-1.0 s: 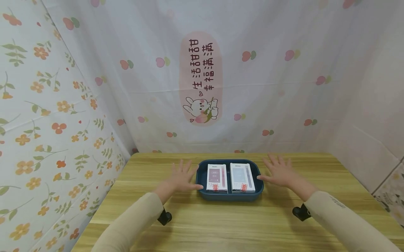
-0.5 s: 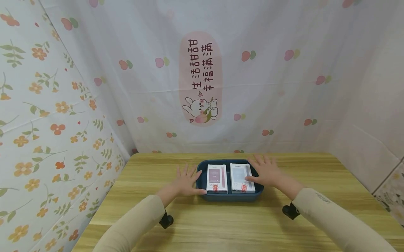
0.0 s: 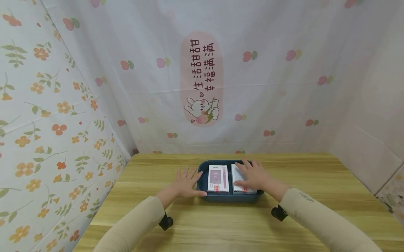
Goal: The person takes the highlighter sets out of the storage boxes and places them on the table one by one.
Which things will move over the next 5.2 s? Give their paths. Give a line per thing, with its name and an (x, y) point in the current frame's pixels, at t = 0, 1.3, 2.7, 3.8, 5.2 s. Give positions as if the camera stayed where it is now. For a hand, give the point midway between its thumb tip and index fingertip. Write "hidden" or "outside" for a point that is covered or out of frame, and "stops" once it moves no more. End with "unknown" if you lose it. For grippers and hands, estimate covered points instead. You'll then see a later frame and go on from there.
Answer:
light blue highlighter box: (244, 178) (243, 178) (243, 178) (258, 171) (292, 197)
right hand: (237, 174) (233, 177) (235, 175) (251, 167) (284, 194)

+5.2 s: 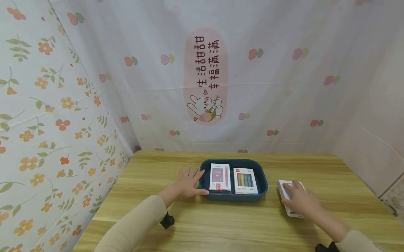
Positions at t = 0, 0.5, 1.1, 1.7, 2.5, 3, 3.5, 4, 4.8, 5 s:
light blue highlighter box: (295, 198) (293, 212) (292, 220) (283, 224) (269, 225) (262, 225) (256, 225) (250, 225) (246, 225) (246, 225)
right hand: (287, 194) (285, 207) (279, 216) (274, 222) (261, 226) (253, 226) (247, 226) (242, 227) stops

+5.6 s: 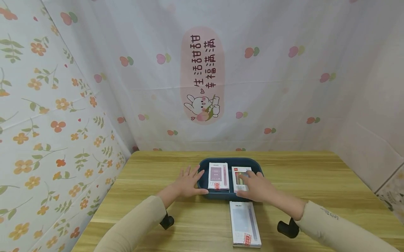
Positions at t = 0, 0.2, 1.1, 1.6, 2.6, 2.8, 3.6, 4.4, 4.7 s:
multicolor highlighter box: (243, 179) (243, 179) (243, 179) (244, 180) (246, 172) (250, 170) (282, 176) (292, 197) (292, 208)
right hand: (240, 187) (238, 182) (235, 177) (235, 175) (237, 167) (240, 164) (272, 169) (281, 189) (280, 199)

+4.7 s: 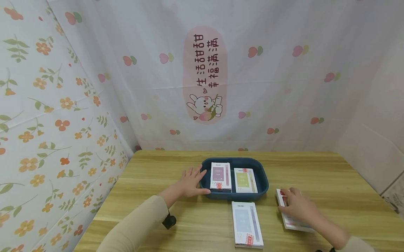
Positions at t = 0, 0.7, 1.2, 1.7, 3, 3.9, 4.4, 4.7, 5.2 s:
multicolor highlighter box: (295, 209) (295, 220) (295, 220) (292, 221) (274, 225) stops
right hand: (283, 200) (281, 211) (282, 216) (283, 220) (267, 225) (265, 225) (270, 206) (267, 194) (251, 177)

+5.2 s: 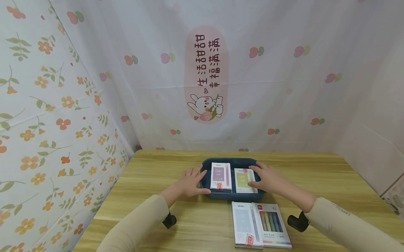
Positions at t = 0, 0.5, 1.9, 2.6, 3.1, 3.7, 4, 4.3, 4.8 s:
right hand: (251, 177) (240, 177) (237, 179) stops

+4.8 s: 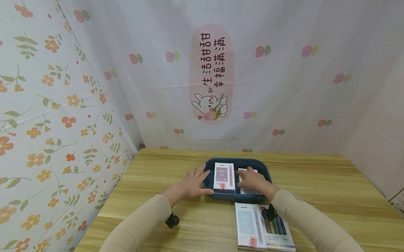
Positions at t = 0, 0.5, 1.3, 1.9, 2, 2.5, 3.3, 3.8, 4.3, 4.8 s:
yellow highlighter box: (249, 181) (251, 180) (258, 173) (279, 177) (282, 179) (295, 189) (310, 219) (311, 223) stops
right hand: (240, 181) (240, 177) (247, 168) (266, 172) (269, 174) (282, 184) (293, 212) (293, 217) (298, 222) (302, 226)

